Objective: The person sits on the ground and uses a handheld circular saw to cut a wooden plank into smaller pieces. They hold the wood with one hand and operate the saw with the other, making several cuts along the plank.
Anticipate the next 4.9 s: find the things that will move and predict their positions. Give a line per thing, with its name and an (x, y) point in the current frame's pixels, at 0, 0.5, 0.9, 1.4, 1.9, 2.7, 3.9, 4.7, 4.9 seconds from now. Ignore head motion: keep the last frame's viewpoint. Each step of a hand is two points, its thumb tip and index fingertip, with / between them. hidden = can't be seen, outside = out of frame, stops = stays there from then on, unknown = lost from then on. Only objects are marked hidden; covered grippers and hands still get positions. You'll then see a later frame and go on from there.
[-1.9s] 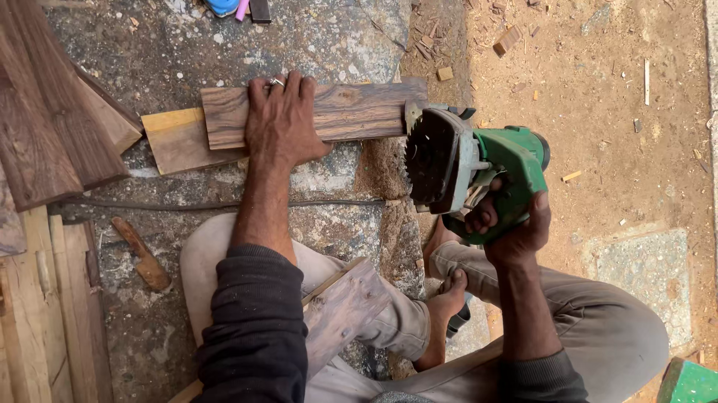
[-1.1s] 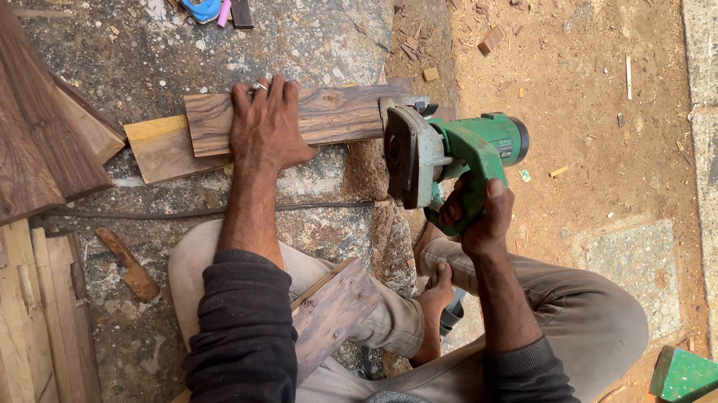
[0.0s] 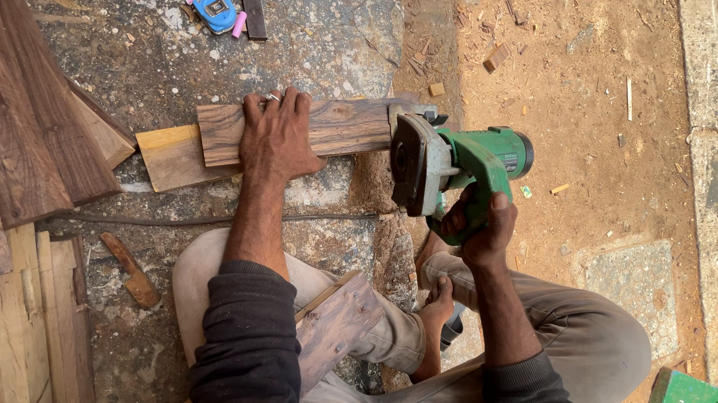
green handheld circular saw: (457, 166) (457, 163) (457, 163) (456, 157) (456, 149) (452, 133) (566, 188) (586, 175) (589, 175)
short dark-grained wooden plank: (310, 130) (311, 129) (312, 131) (314, 133) (314, 133) (313, 131) (326, 129) (323, 114) (319, 115)
left hand: (318, 170)/(302, 102) (317, 171)/(301, 105) (317, 171)/(301, 106) (319, 172)/(302, 104) (320, 171)/(303, 105) (319, 171)/(302, 107) (330, 161)/(308, 93) (320, 146)/(296, 84) (316, 147)/(294, 83)
right hand: (502, 198)/(464, 196) (501, 196)/(462, 194) (500, 196)/(462, 194) (500, 187)/(461, 188) (500, 179)/(460, 184) (496, 159)/(458, 165) (685, 161)/(613, 158) (692, 175)/(663, 152) (697, 175)/(663, 155)

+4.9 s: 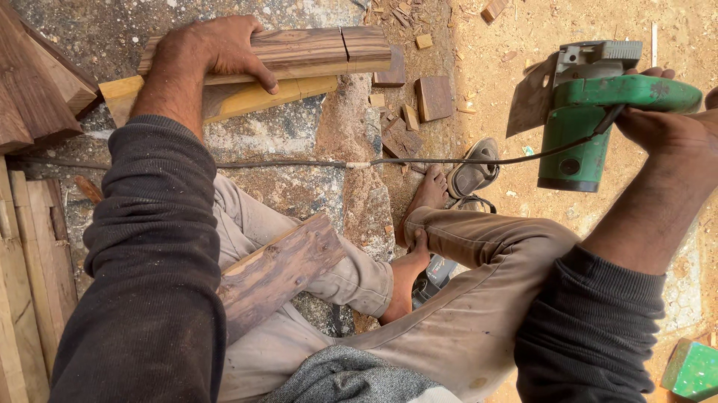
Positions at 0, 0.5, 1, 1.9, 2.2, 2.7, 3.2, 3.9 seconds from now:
short dark-grained wooden plank: (268, 55) (267, 60) (266, 71) (270, 71) (270, 71) (262, 77) (286, 101) (290, 107)
left hand: (274, 93)/(252, 30) (270, 105)/(255, 31) (274, 114)/(253, 27) (295, 229)/(283, 180) (316, 252)/(286, 211) (267, 119)/(253, 32) (267, 85)/(287, 94) (265, 91)/(282, 96)
right hand: (707, 95)/(663, 74) outside/(664, 84) outside/(663, 85) (707, 85)/(652, 85) (690, 86)/(635, 88) (694, 88)/(640, 90) (698, 95)/(647, 97) (710, 103)/(662, 96)

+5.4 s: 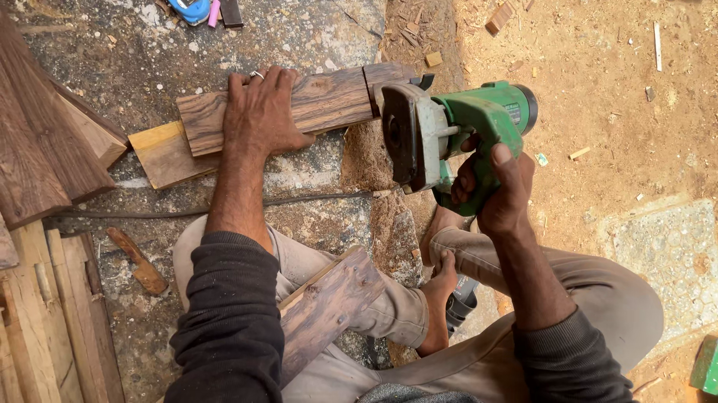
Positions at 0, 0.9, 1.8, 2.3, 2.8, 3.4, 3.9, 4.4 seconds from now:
green handheld circular saw: (451, 137) (441, 134) (450, 131) (445, 110) (435, 59) (459, 121) (456, 98) (436, 26)
right hand: (502, 148)/(467, 145) (476, 153)/(439, 156) (488, 154)/(461, 165) (485, 129)/(459, 145) (474, 65)/(449, 90) (512, 128)/(474, 140) (493, 115)/(466, 131) (467, 14)/(444, 47)

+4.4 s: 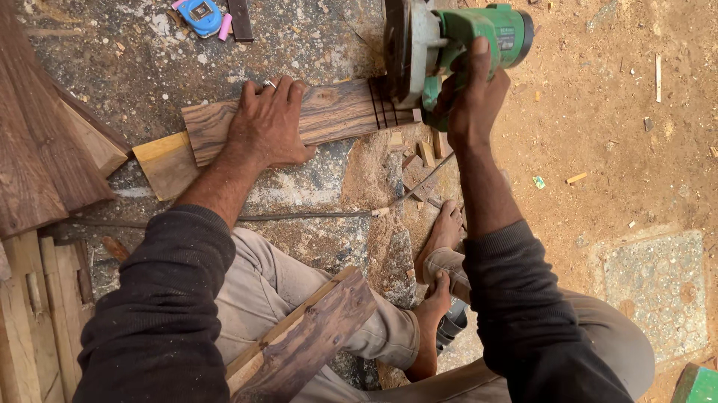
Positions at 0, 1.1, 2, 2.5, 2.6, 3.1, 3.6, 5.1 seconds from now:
green handheld circular saw: (451, 52) (578, 179) (572, 179) (495, 153) (478, 154) (456, 149) (451, 147) (444, 137)
short dark-grained wooden plank: (300, 118) (303, 2) (270, 108) (296, 117) (298, 119) (298, 121) (299, 122) (303, 124)
left hand: (309, 158)/(294, 87) (333, 73)/(238, 6) (296, 160)/(274, 60) (323, 149)/(295, 82) (323, 152)/(297, 83) (324, 156)/(301, 86) stops
right hand: (484, 44)/(457, 71) outside/(638, 169) (705, 162)/(631, 157) (593, 151)/(516, 160) (568, 154)/(499, 162) (514, 170)/(469, 171) (503, 172)/(464, 177) (496, 163)/(458, 172)

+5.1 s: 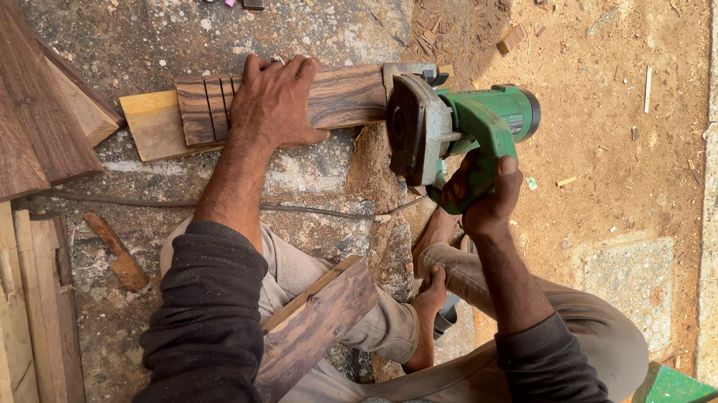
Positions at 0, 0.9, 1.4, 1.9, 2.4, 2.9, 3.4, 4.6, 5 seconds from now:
green handheld circular saw: (454, 129) (451, 118) (450, 116) (449, 104) (447, 94) (439, 28) (470, 144) (461, 28) (474, 144)
left hand: (323, 142)/(307, 61) (324, 146)/(310, 67) (324, 145)/(311, 67) (321, 146)/(312, 69) (319, 147)/(312, 69) (319, 147)/(309, 68) (312, 140)/(306, 63) (307, 146)/(303, 71) (308, 146)/(302, 69)
right hand: (509, 160)/(464, 167) (504, 147)/(461, 156) (504, 146)/(461, 153) (501, 129)/(458, 140) (495, 115)/(456, 128) (480, 26)/(446, 54) (535, 166)/(483, 169) (532, 4)/(479, 24) (542, 162)/(491, 167)

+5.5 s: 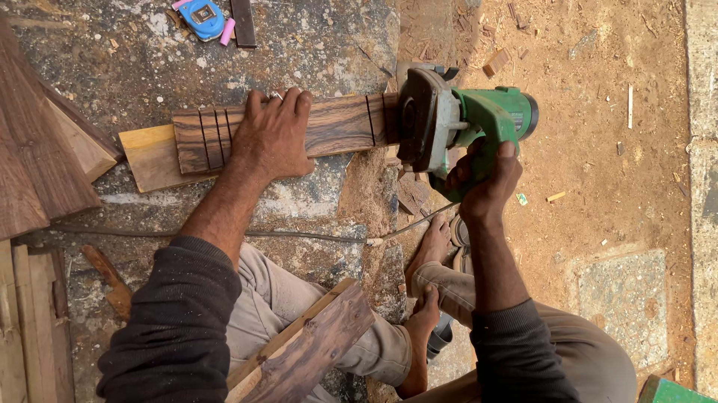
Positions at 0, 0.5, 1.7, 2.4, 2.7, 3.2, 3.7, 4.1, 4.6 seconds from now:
green handheld circular saw: (462, 125) (502, 75) (563, 172) (449, 176) (445, 169) (443, 164) (443, 160) (444, 156) (440, 147)
short dark-grained wooden plank: (292, 131) (292, 124) (277, 104) (282, 118) (283, 116) stops
left hand: (304, 170)/(301, 97) (304, 165)/(299, 91) (324, 150)/(309, 64) (327, 152)/(313, 78) (326, 154)/(313, 79) (327, 155)/(314, 80) stops
right hand: (511, 145)/(472, 151) (635, 31)/(549, 57) (680, 174)/(603, 188) (509, 202)/(458, 197) (499, 197)/(455, 197) (495, 196)/(455, 193) (492, 192)/(452, 192) (493, 187)/(451, 187) (490, 175)/(449, 178)

